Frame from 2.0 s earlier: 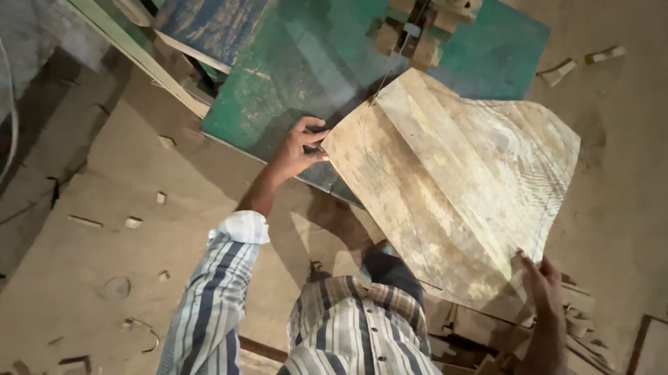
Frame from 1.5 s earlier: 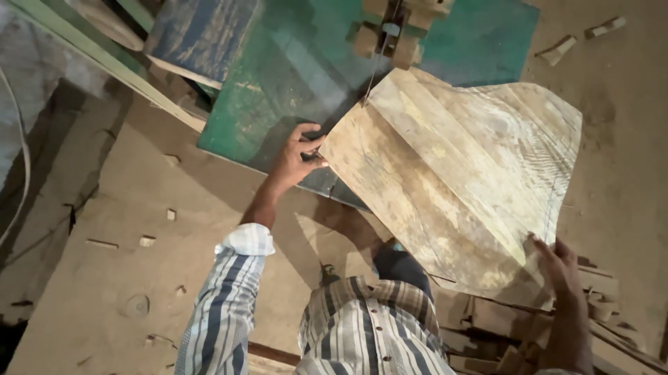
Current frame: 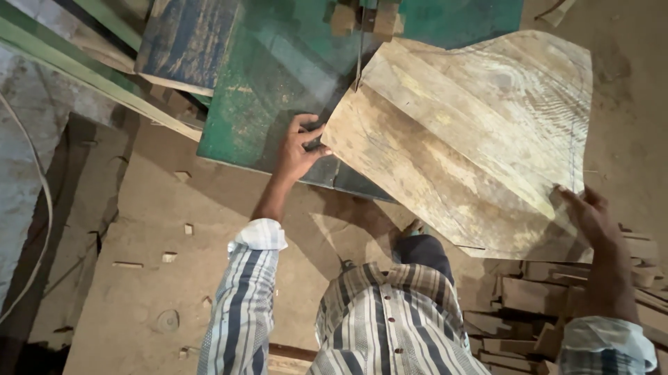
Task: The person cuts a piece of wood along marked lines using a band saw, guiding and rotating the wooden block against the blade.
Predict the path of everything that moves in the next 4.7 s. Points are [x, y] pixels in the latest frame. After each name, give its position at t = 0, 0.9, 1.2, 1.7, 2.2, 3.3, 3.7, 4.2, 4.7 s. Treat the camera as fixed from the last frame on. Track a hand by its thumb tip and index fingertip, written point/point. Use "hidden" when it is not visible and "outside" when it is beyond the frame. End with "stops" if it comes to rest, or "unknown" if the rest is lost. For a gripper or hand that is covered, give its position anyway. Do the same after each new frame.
large shaped wooden board: [470, 144] [469, 150] [468, 147] [461, 149] [462, 156] [454, 158] [454, 155] [454, 161] [455, 162]
left hand: [331, 152]/[325, 127] [328, 149]/[322, 123] [327, 143]/[322, 117] [324, 138]/[321, 112] [325, 130]/[322, 106] [327, 125]/[316, 104] [330, 116]/[318, 95] stops
right hand: [562, 190]/[562, 187] [553, 200]/[553, 198] [553, 199]/[553, 199] [548, 213]/[547, 213] [541, 215]/[542, 211] [529, 226]/[530, 222] [526, 224]/[531, 222] [520, 230]/[523, 222] [520, 232]/[522, 225]

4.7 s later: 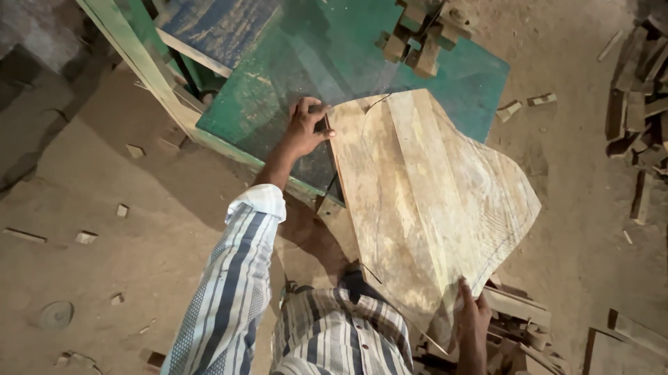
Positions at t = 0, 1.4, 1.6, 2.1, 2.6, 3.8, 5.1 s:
large shaped wooden board: [429, 208] [428, 211] [428, 210] [432, 209] [426, 208] [427, 204] [428, 187]
left hand: [333, 136]/[329, 107] [369, 239]/[341, 214] [369, 235]/[342, 211] [370, 233]/[342, 210] [367, 237]/[340, 213] [388, 259]/[347, 218] [381, 232]/[341, 211]
right hand: [465, 285]/[465, 280] [456, 290]/[454, 284] [455, 287]/[451, 282] [457, 288]/[454, 282] [453, 290]/[450, 284] [452, 284]/[450, 281] [452, 271]/[450, 264]

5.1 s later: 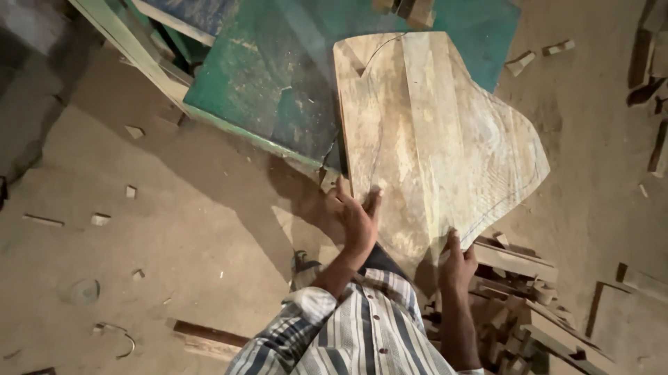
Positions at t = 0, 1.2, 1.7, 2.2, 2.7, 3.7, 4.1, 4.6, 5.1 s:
large shaped wooden board: [431, 149] [438, 137] [440, 132] [439, 142] [440, 165] [428, 170] [428, 162] [411, 184] [432, 135]
small triangular wood offcut: hidden hidden [350, 40] [350, 40] [350, 40] [335, 29] [325, 4] outside hidden
left hand: [381, 195]/[340, 176] [363, 171]/[364, 166] [368, 166]/[372, 165] [376, 178]/[368, 170] [248, 182]/[239, 181] [341, 19]/outside [324, 11]/outside outside [290, 223]/[279, 207]
right hand: [455, 234]/[453, 228] [449, 216]/[451, 207] [451, 212]/[451, 204] [439, 209]/[439, 211] [452, 234]/[445, 245] [449, 247]/[444, 239] [456, 245]/[456, 239] [443, 255]/[441, 256] [436, 229]/[430, 229]

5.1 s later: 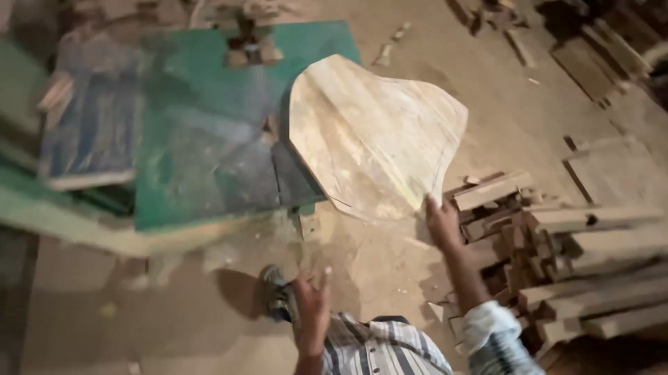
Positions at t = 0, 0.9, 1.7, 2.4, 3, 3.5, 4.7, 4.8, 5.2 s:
large shaped wooden board: [374, 138] [361, 176] [348, 178] [352, 174] [355, 168] [355, 163] [362, 158] stops
left hand: [323, 273]/[306, 269] [315, 230]/[316, 237] [281, 205]/[261, 196] [283, 205]/[265, 200] [291, 202]/[272, 197] [295, 200]/[276, 198] [316, 210]/[286, 199] stops
right hand: [429, 198]/[425, 202] [411, 243]/[410, 244] [414, 234]/[416, 226] [425, 214]/[427, 207] [428, 203]/[429, 196] [428, 199]/[429, 192] [433, 187]/[431, 183] stops

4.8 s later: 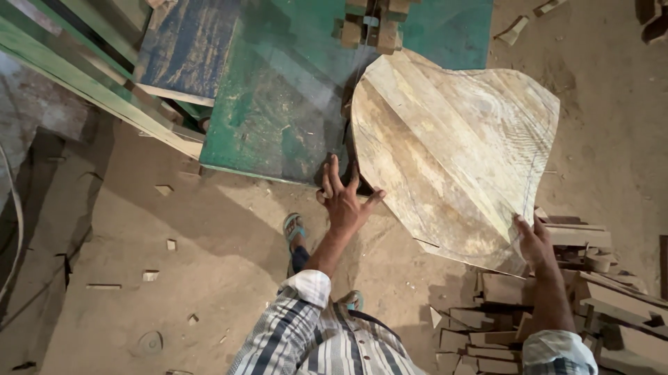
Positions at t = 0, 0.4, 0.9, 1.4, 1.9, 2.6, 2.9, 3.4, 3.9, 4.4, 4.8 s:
large shaped wooden board: [456, 153] [454, 154] [454, 156] [453, 160] [452, 164] [447, 169] [448, 170] [449, 168] [449, 167] [447, 168] [442, 160]
left hand: [385, 194]/[357, 168] [383, 193]/[356, 167] [379, 192]/[355, 169] [375, 187]/[353, 167] [368, 187]/[349, 165] [362, 188]/[344, 164] [362, 188]/[345, 168] [366, 188]/[348, 169] [365, 186]/[345, 165] [361, 184]/[344, 164] [355, 178]/[341, 160]
right hand: [517, 215]/[516, 206] [517, 216]/[513, 207] [516, 222]/[515, 213] [512, 225]/[513, 218] [505, 239]/[509, 230] [498, 251]/[500, 245] [497, 251]/[501, 243] [500, 249]/[505, 242] [499, 249]/[503, 242] [496, 252]/[500, 246] [493, 251]/[495, 245]

